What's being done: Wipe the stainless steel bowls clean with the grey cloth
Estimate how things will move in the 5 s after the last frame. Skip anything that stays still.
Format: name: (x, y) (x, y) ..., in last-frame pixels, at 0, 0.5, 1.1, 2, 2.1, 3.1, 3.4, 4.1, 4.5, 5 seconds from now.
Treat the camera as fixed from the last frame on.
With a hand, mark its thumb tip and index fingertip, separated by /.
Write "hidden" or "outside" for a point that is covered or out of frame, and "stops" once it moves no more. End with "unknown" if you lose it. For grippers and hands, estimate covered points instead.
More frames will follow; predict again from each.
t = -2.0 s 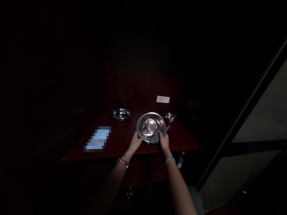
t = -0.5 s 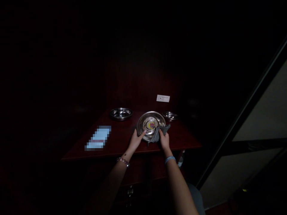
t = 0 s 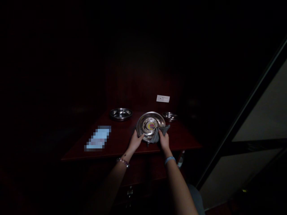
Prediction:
grey cloth: (158, 134) (157, 135) (157, 135) (157, 134) (157, 135) (156, 135) (157, 134) (158, 134) (160, 133) (161, 128)

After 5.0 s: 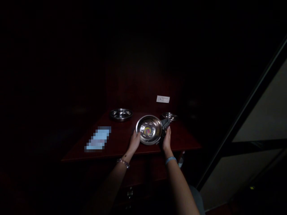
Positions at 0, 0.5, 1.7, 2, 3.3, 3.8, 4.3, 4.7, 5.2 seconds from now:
grey cloth: (161, 129) (162, 124) (148, 129) (150, 126) hidden (151, 127) (155, 131) (148, 137) (145, 130)

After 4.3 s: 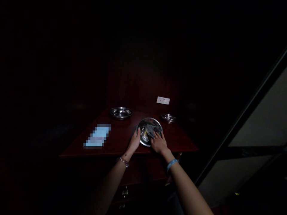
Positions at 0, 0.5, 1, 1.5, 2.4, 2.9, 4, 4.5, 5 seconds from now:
grey cloth: (154, 131) (147, 137) (144, 130) (144, 137) (151, 128) (147, 141) (154, 135) (154, 128) (154, 135)
right hand: (150, 139)/(150, 137) (145, 143)/(143, 144) (140, 132)/(136, 132) (143, 145)/(141, 149) (155, 134)/(149, 127) (144, 145)/(139, 143) (161, 132)/(160, 131) (158, 129)/(155, 124) (162, 127)/(163, 119)

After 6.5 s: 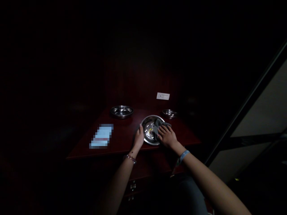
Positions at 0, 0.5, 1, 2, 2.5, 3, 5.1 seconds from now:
grey cloth: (160, 130) (153, 142) (155, 140) (170, 131) (169, 130) (153, 132) (150, 129)
right hand: (157, 135)/(157, 130) (148, 153)/(148, 140) (157, 147)/(151, 139) (165, 128)/(163, 127) (167, 129)/(162, 130) (151, 144)/(147, 130) (145, 136)/(141, 127)

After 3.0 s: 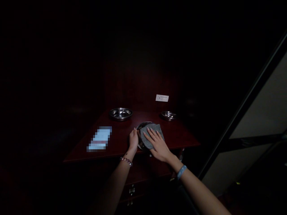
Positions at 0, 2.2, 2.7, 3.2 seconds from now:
stainless steel bowl with sticker: hidden (149, 136) (147, 130) (145, 125)
grey cloth: (152, 134) (149, 131) (153, 125) (161, 129)
right hand: (149, 147)/(145, 132) (144, 138)/(140, 129) (153, 127)/(152, 123) (167, 126)/(161, 124)

